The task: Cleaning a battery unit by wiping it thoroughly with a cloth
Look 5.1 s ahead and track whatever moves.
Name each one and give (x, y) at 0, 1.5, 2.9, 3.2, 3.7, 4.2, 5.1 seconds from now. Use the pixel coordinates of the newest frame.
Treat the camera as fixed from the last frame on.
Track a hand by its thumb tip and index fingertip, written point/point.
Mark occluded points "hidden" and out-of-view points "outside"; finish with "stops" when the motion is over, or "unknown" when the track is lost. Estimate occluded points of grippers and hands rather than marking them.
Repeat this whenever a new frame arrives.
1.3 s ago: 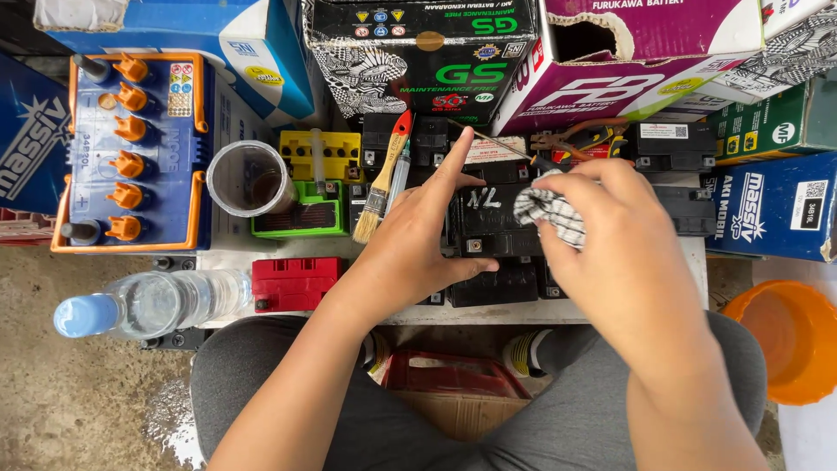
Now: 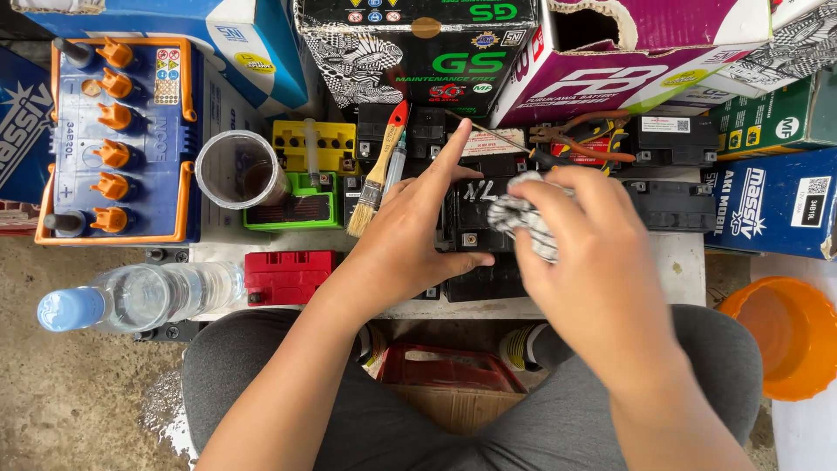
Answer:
black and white checkered cloth: (526, 220) (504, 198) (577, 273) (506, 215) (603, 200) (558, 197) (592, 203)
left hand: (490, 269)/(462, 127) (486, 266)/(488, 171) stops
right hand: (525, 227)/(517, 187) (508, 200)/(494, 171) (567, 285)/(553, 252) (506, 219)/(491, 194) (602, 188)/(603, 150) (558, 194)/(548, 159) (586, 184)/(586, 149)

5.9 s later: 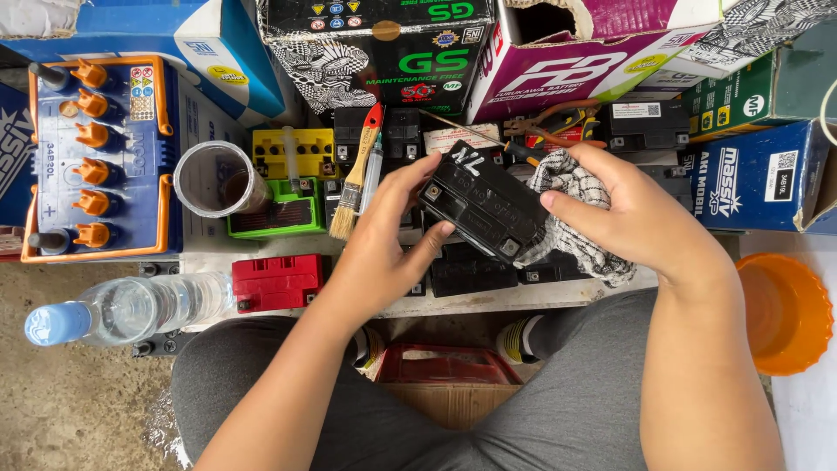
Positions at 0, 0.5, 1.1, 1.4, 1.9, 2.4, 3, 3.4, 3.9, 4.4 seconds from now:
small black ribbed battery: (484, 203) (483, 206) (470, 216) (475, 215) (471, 220) (484, 219) (473, 226) (467, 205) (463, 206) (456, 211)
black and white checkered cloth: (578, 216) (579, 225) (542, 234) (546, 223) (538, 216) (556, 179) (490, 203) (479, 196) (467, 184) (456, 181)
left hand: (448, 226)/(437, 160) (502, 267)/(459, 166) (464, 230)/(451, 166) (467, 221)/(453, 160) (485, 275)/(456, 167) (493, 281)/(474, 166) (487, 279)/(470, 163) (480, 252)/(458, 140) (476, 249)/(456, 140) (468, 246)/(453, 138)
right hand: (545, 195)/(533, 142) (546, 206)/(539, 158) (504, 241)/(511, 167) (510, 216)/(513, 174) (505, 202)/(505, 162) (544, 162)/(574, 119) (490, 227)/(476, 168) (483, 233)/(469, 176) (474, 210)/(458, 155) (467, 206)/(449, 152)

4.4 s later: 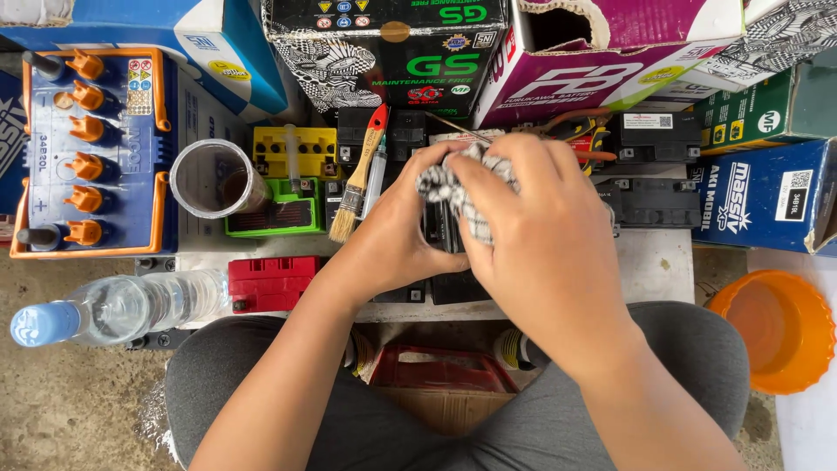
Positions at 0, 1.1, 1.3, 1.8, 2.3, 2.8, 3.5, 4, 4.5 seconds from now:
small black ribbed battery: (464, 220) (455, 215) (482, 194) (475, 208) (477, 208) (478, 204) (479, 205) (481, 203) (477, 208)
black and white checkered cloth: (466, 190) (466, 198) (457, 253) (499, 208) (517, 203) (543, 222) (546, 217) (551, 290) (521, 196)
left hand: (474, 256)/(464, 145) (479, 255)/(465, 146) (467, 248)/(465, 151) (486, 267)/(466, 150) stops
right hand: (476, 215)/(460, 160) (464, 211)/(455, 166) (472, 287)/(451, 225) (500, 225)/(488, 173) (510, 197)/(504, 155) (527, 234)/(502, 194) (530, 225)/(515, 174) (531, 292)/(500, 276) (505, 193)/(491, 158)

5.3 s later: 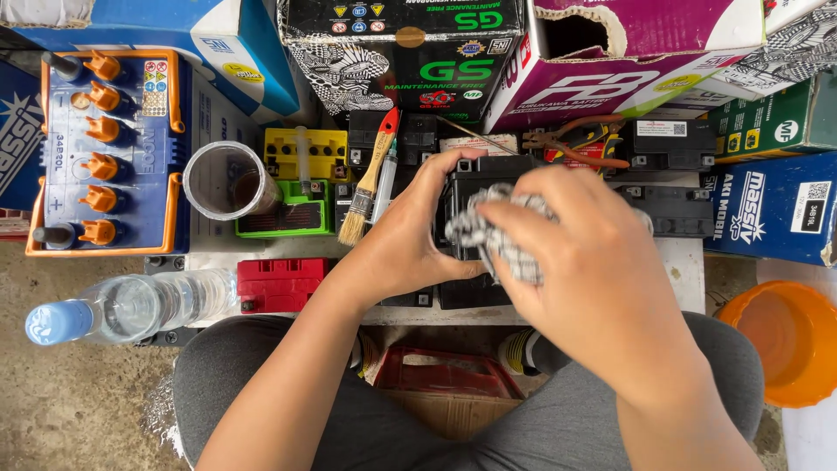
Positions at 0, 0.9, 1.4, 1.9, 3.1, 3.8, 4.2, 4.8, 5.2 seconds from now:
small black ribbed battery: (492, 199) (492, 207) (494, 203) (495, 203) (475, 217) (491, 197) (493, 198) (493, 207) (494, 206)
black and white checkered cloth: (500, 235) (517, 267) (511, 255) (515, 249) (496, 208) (483, 231) (484, 235) (532, 283) (525, 265)
left hand: (486, 266)/(479, 154) (491, 263)/(480, 153) (491, 270)/(480, 156) (490, 270)/(482, 155) (469, 266)/(478, 151) (477, 269)/(478, 156) (485, 268)/(481, 155) stops
right hand: (499, 251)/(490, 209) (517, 286)/(494, 246) (509, 283)/(496, 236) (520, 269)/(494, 230) (493, 210)/(487, 167) (488, 258)/(480, 202) (482, 253)/(478, 206) (527, 304)/(509, 251) (531, 301)/(519, 239)

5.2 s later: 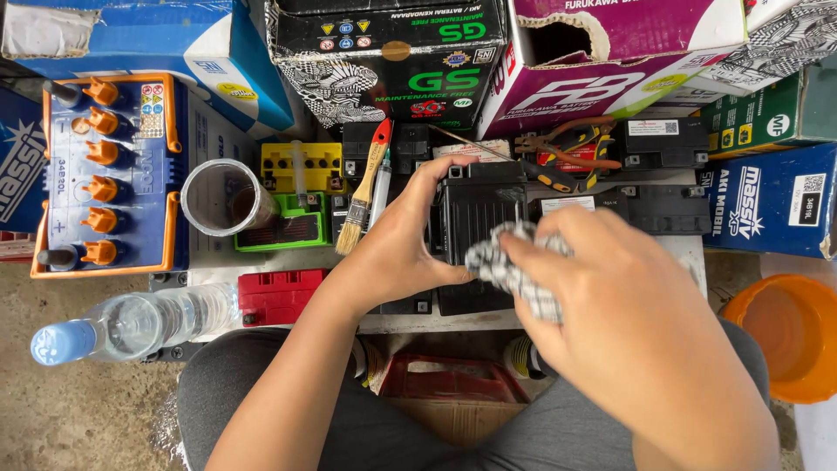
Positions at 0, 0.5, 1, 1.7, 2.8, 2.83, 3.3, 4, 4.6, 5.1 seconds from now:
black and white checkered cloth: (517, 268) (525, 243) (542, 222) (514, 230) (483, 266) (485, 268) (483, 268) (481, 263) (481, 263) (477, 255)
right hand: (524, 304)/(509, 242) (527, 270)/(517, 219) (532, 224)/(537, 167) (512, 258)/(495, 200) (498, 299)/(468, 250) (496, 294)/(469, 248) (492, 303)/(469, 253) (490, 289)/(466, 244) (494, 293)/(469, 247) (484, 282)/(466, 238)

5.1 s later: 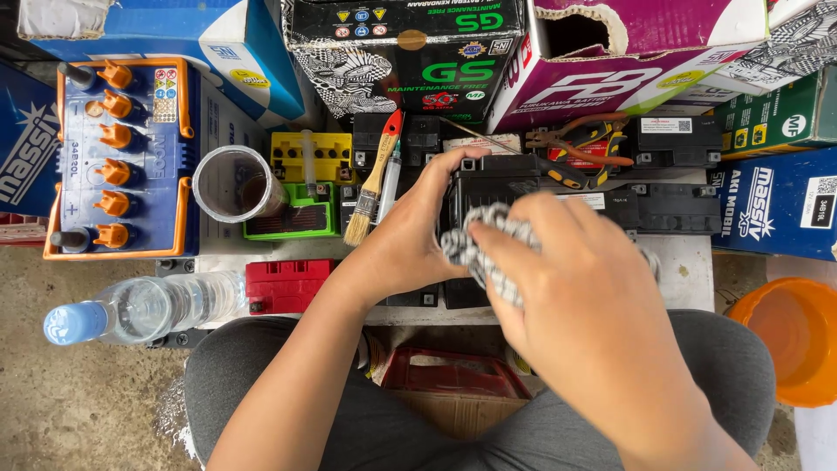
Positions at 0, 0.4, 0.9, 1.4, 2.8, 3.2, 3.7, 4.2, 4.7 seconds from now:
small black ribbed battery: (496, 199) (481, 214) (482, 216) (496, 207) stops
black and white checkered cloth: (490, 249) (492, 203) (500, 212) (497, 298) (532, 243) (562, 272) (578, 266) (586, 264) (587, 258)
left hand: (490, 264)/(478, 152) (482, 263)/(485, 151) (480, 264)/(483, 149) (490, 265)/(483, 151) (492, 266)/(485, 150) (489, 263)/(485, 153) (497, 269)/(483, 153) (503, 270)/(486, 154) (504, 273)/(486, 151)
right hand: (497, 276)/(480, 230) (496, 199)/(484, 161) (494, 207)/(489, 168) (503, 327)/(475, 284) (513, 248)/(495, 210) (542, 283)/(513, 251) (548, 274)/(514, 248) (558, 275)/(521, 247) (560, 262)/(524, 240)

